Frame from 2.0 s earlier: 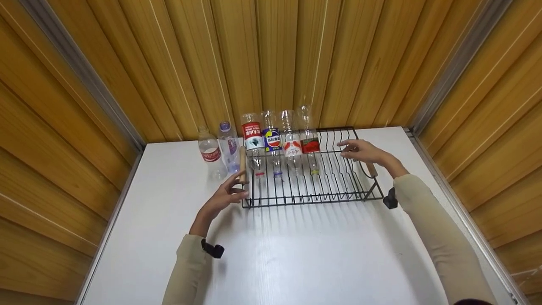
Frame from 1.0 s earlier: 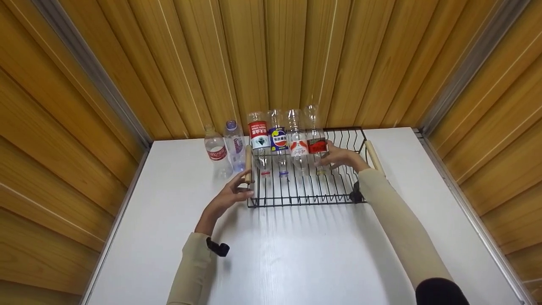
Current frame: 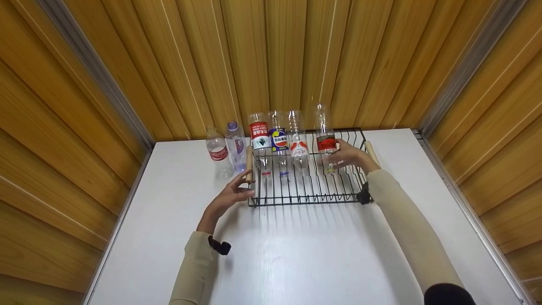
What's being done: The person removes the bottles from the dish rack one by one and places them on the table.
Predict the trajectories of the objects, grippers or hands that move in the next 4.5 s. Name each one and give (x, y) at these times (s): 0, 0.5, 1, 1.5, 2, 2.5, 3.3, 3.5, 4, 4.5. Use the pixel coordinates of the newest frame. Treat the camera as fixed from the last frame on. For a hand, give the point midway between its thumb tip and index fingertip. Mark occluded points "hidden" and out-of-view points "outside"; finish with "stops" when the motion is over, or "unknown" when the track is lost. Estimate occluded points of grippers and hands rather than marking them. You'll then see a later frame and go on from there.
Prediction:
clear bottle with red label and yellow neck ring: (325, 140) (335, 139) (333, 138) (329, 135) (312, 152) (310, 166) (307, 174) (305, 175) (303, 180) (303, 181)
left hand: (257, 184) (257, 184) (257, 184) (257, 184) (257, 183) (257, 183) (267, 176) (274, 179) (283, 190) (284, 189)
right hand: (332, 153) (343, 151) (345, 153) (346, 150) (343, 157) (343, 166) (339, 173) (337, 174) stops

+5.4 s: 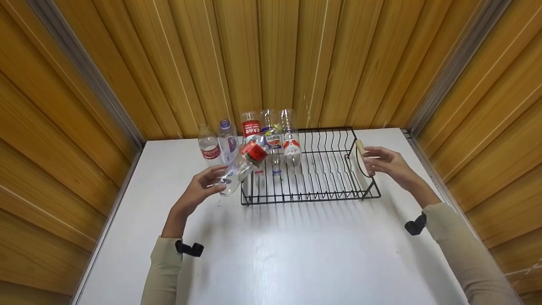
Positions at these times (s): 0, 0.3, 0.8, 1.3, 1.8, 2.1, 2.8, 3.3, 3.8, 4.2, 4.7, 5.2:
clear bottle with red label and yellow neck ring: (246, 160) (233, 156) (215, 155) (197, 161) (187, 163) (186, 169) (192, 175) (197, 172) (195, 168) (193, 163) (192, 159) (193, 158)
left hand: (232, 179) (222, 179) (216, 178) (209, 179) (205, 181) (202, 182) (201, 184) (203, 182) (203, 178) (201, 175) stops

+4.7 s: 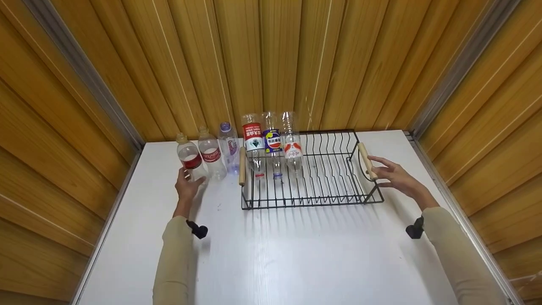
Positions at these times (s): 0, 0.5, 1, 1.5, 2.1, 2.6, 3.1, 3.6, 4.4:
left hand: (201, 174) (201, 176) (190, 183) (195, 188) (229, 186) (244, 187) (248, 189) stops
right hand: (376, 166) (375, 166) (376, 165) (375, 165) (376, 165) (375, 165) (370, 152) (334, 152) (306, 156)

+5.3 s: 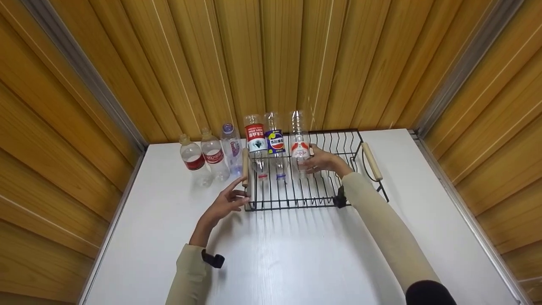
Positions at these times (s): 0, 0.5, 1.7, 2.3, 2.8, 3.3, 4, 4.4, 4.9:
clear bottle with white and red label: (300, 146) (311, 146) (314, 142) (308, 145) (305, 151) (303, 163) (300, 177) (296, 183) (296, 188)
left hand: (252, 190) (252, 191) (251, 191) (251, 190) (251, 190) (252, 190) (249, 186) (272, 194) (280, 197)
right hand: (309, 157) (320, 159) (327, 157) (329, 157) (330, 159) (332, 162) (330, 170) (326, 175) (324, 180)

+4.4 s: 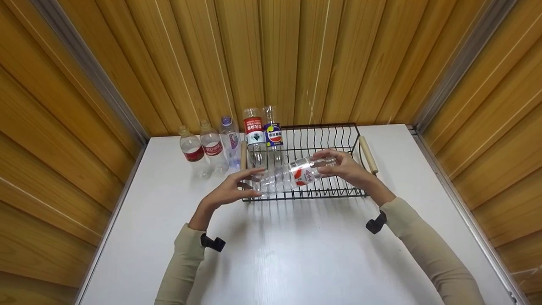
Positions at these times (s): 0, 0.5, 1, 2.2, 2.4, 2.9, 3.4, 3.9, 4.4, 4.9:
clear bottle with white and red label: (291, 175) (291, 179) (281, 178) (220, 158) (212, 161) (203, 165) (188, 180) (189, 184) (190, 185) (181, 178)
left hand: (268, 185) (275, 188) (264, 187) (219, 178) (217, 180) (211, 183) (200, 190) (196, 197) (198, 196) (188, 191)
right hand: (321, 167) (319, 172) (335, 165) (379, 164) stops

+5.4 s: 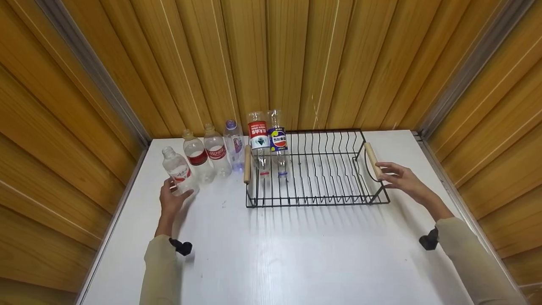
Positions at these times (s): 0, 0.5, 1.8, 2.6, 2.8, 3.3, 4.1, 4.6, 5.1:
left hand: (187, 187) (183, 183) (184, 191) (238, 187) (249, 186) (254, 189) stops
right hand: (383, 173) (382, 172) (384, 171) (384, 172) (384, 172) (383, 171) (357, 146) (321, 148) (298, 152)

